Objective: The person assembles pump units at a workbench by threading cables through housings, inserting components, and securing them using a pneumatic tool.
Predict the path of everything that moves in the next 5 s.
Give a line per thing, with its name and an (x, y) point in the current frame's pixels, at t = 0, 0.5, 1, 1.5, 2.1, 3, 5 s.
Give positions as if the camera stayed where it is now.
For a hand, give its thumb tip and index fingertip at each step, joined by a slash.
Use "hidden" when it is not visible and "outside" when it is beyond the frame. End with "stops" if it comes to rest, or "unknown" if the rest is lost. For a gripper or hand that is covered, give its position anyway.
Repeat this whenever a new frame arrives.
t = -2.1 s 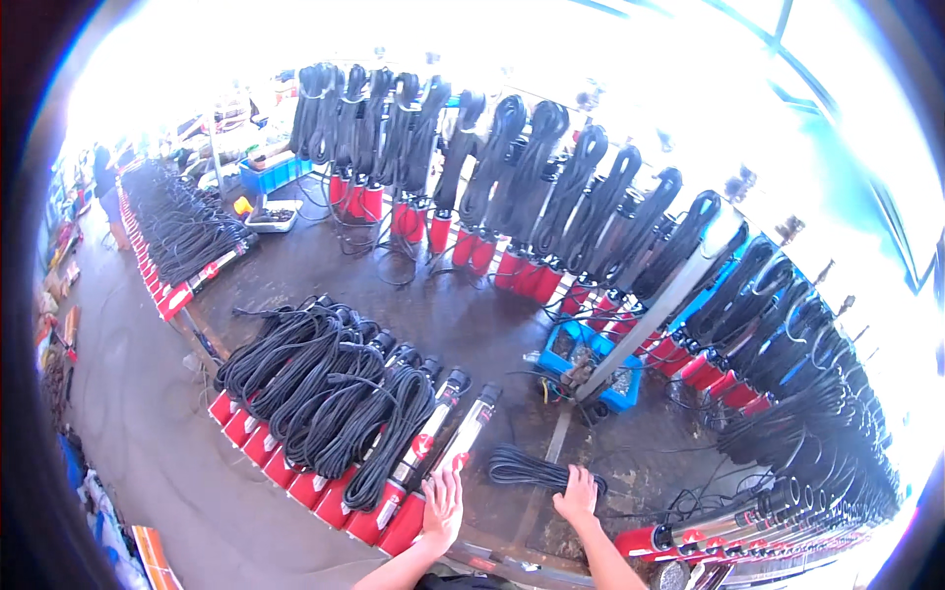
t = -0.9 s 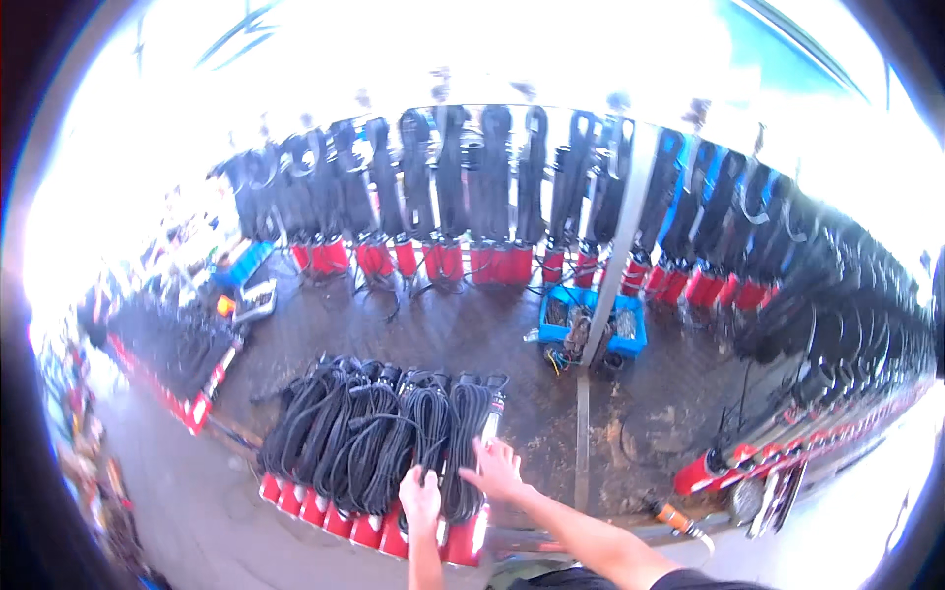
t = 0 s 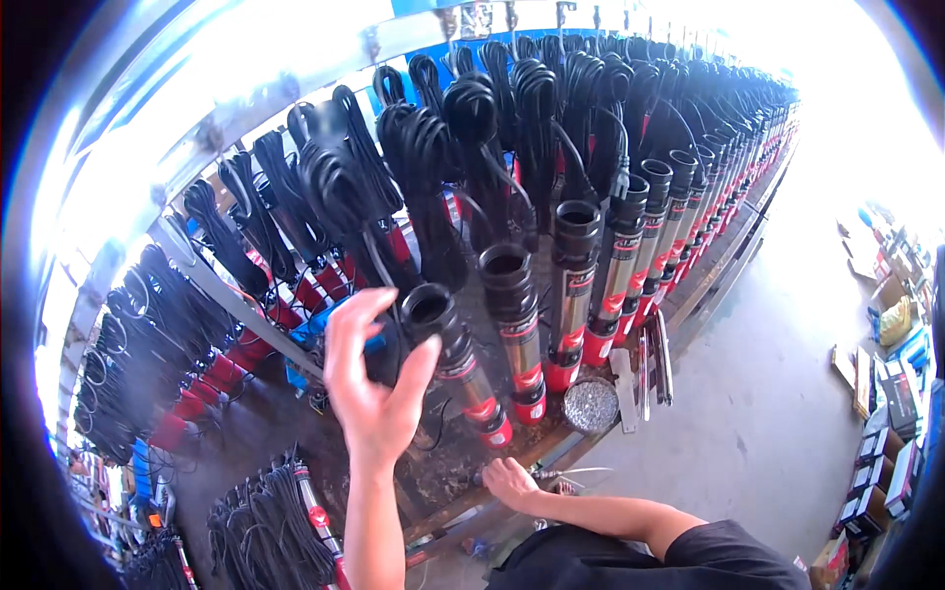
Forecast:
steel pump with red base: (464, 376) (426, 450) (412, 498) (400, 546) (431, 539) (487, 518) (487, 518)
coiled black cable: (354, 229) (354, 229) (354, 229) (380, 164) (403, 432) (431, 439) (433, 433)
left hand: (422, 334)/(390, 300) (356, 453)/(341, 445) (429, 576)/(417, 568) outside outside outside outside
right hand: (495, 484)/(488, 471) (575, 476)/(573, 462) (425, 385)/(436, 339) (385, 236)/(394, 189) (435, 451)/(452, 470) (434, 451)/(433, 429) (629, 384)/(642, 384)

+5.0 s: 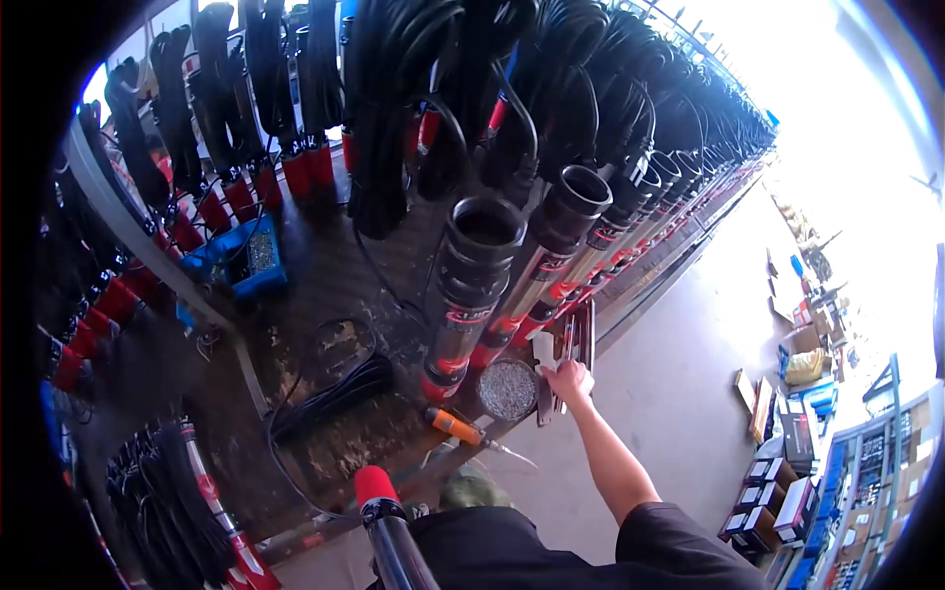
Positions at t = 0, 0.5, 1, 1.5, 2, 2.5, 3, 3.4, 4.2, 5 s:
steel pump with red base: (397, 558) (397, 558) (397, 558) (418, 579) (423, 569) (415, 557) (398, 576) (340, 550) (286, 419) (336, 433)
thin metal cable guard strip: hidden (563, 381) (383, 470) hidden hidden hidden hidden hidden hidden hidden
left hand: outside (332, 562)/(332, 549) (352, 475)/(356, 425) (310, 450)/(313, 408) (363, 515)/(366, 505) (376, 553)/(374, 516) (401, 541)/(376, 506) (416, 521)/(379, 491) (327, 421)/(335, 418) (361, 441)/(353, 458)
right hand: (546, 371)/(559, 374) (561, 368)/(566, 368) (375, 474)/(373, 469) (374, 516)/(384, 508) (373, 443)/(358, 437) (427, 511)/(403, 500) (445, 504)/(409, 497) (418, 496)/(368, 481) (341, 424)/(331, 405) (356, 459)/(377, 440)

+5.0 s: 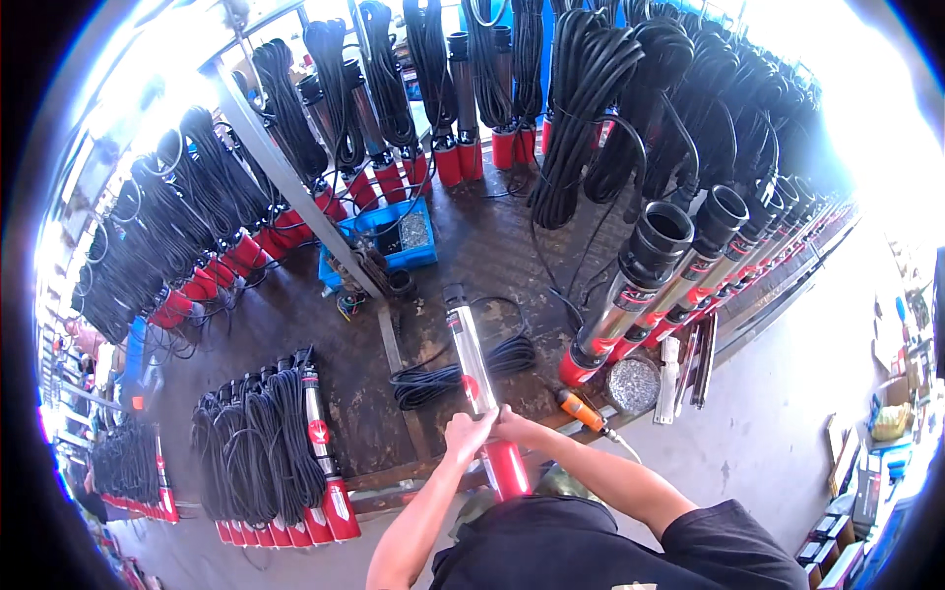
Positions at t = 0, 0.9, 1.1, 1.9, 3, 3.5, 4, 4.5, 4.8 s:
left hand: (487, 412)/(473, 428) (512, 438)/(471, 421) (511, 438)/(468, 419) (512, 441)/(467, 418) (490, 429)/(489, 427) (505, 420)/(483, 413) stops
right hand: (477, 429)/(498, 416) (490, 422)/(494, 401) (487, 419)/(491, 403) (485, 421)/(496, 403) (507, 449)/(501, 415) (537, 427)/(530, 407) (629, 390)/(629, 388) (508, 414)/(511, 410) (503, 406)/(505, 405)

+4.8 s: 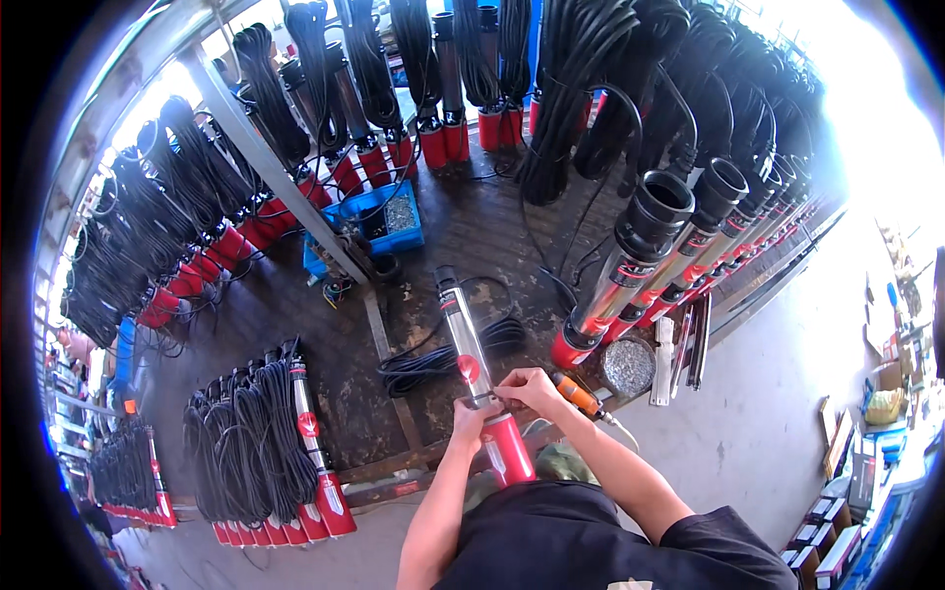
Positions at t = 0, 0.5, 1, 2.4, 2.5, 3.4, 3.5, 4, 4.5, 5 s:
orange pneumatic screwdriver: (577, 395) (577, 395) (575, 395) (542, 373) (540, 373) (541, 383) (542, 384) (542, 381) (657, 458) (685, 459)
left hand: (500, 404)/(478, 396) (501, 405)/(479, 396) (493, 408)/(475, 397) (503, 403)/(480, 396) (502, 404)/(480, 397) (504, 402)/(479, 397) (504, 403)/(479, 397) (499, 403)/(477, 396) (609, 385)/(611, 380) (624, 364)/(623, 367)
right hand: (498, 391)/(501, 390) (526, 381)/(520, 391) (565, 375)/(555, 384) (519, 372)/(529, 362) (519, 373)/(529, 362) (518, 379)/(527, 369) (518, 380)/(526, 370) (512, 378)/(516, 372) (612, 438)/(623, 435) (639, 440)/(648, 438)

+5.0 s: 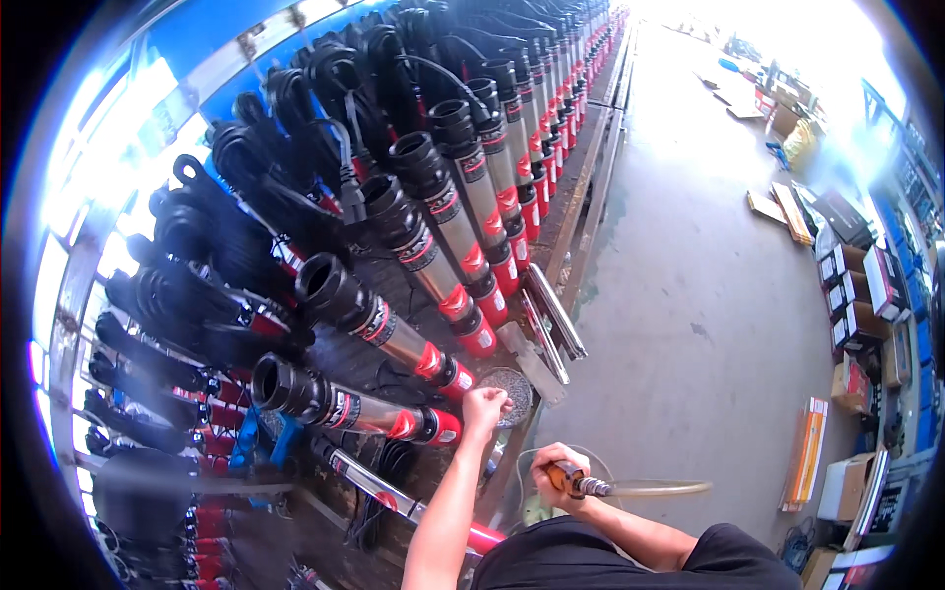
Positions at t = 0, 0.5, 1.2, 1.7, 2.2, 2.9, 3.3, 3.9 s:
steel pump with red base: (391, 499) (391, 499) (391, 499) (391, 499) (392, 497) (417, 512) (386, 529) (376, 527)
orange pneumatic screwdriver: (565, 476) (514, 479) (454, 502) (445, 490) (446, 481) (452, 476) (420, 484) (378, 476)
left hand: (504, 394)/(506, 395) (435, 482)/(446, 480) (446, 510)/(448, 508) (427, 525)/(431, 521) (410, 508)/(423, 512) (441, 535)/(448, 530) (399, 524)/(404, 520) (377, 487)/(389, 490)
right hand: (538, 468)/(541, 463) (477, 478)/(484, 463) (436, 509)/(431, 502) (429, 500)/(423, 494) (428, 495)/(423, 488) (432, 480)/(430, 470) (399, 499)/(392, 484) (366, 489)/(359, 473)

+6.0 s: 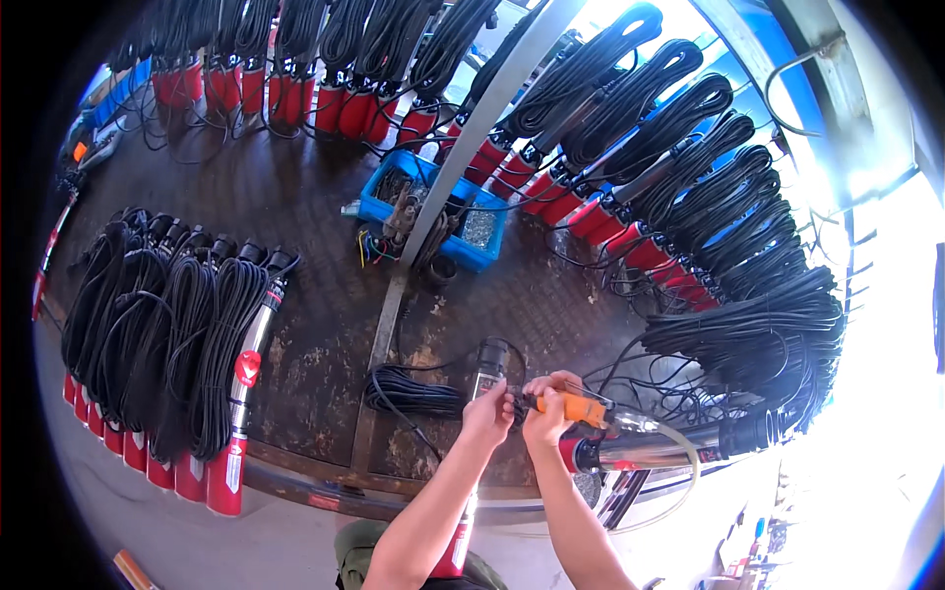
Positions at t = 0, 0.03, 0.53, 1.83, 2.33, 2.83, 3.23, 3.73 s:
steel pump with red base: (472, 454) (474, 455) (476, 457) (472, 462) (407, 440) (402, 459) (421, 476) (405, 460)
orange pneumatic screwdriver: (573, 407) (570, 404) (562, 369) (559, 497) (530, 492) stops
left hand: (500, 380)/(503, 388) (499, 378)/(503, 386) (495, 380)/(502, 382) (479, 496)/(444, 463) (421, 476)/(390, 442) (408, 488)/(376, 454) (434, 492)/(420, 471) (426, 478)/(388, 452)
right hand: (550, 392)/(558, 379) (547, 389)/(555, 376) (533, 356)/(540, 348) (569, 471)/(553, 455) (487, 444)/(464, 445) (447, 430)/(435, 406) (415, 566)/(411, 547) (478, 532)/(477, 524)

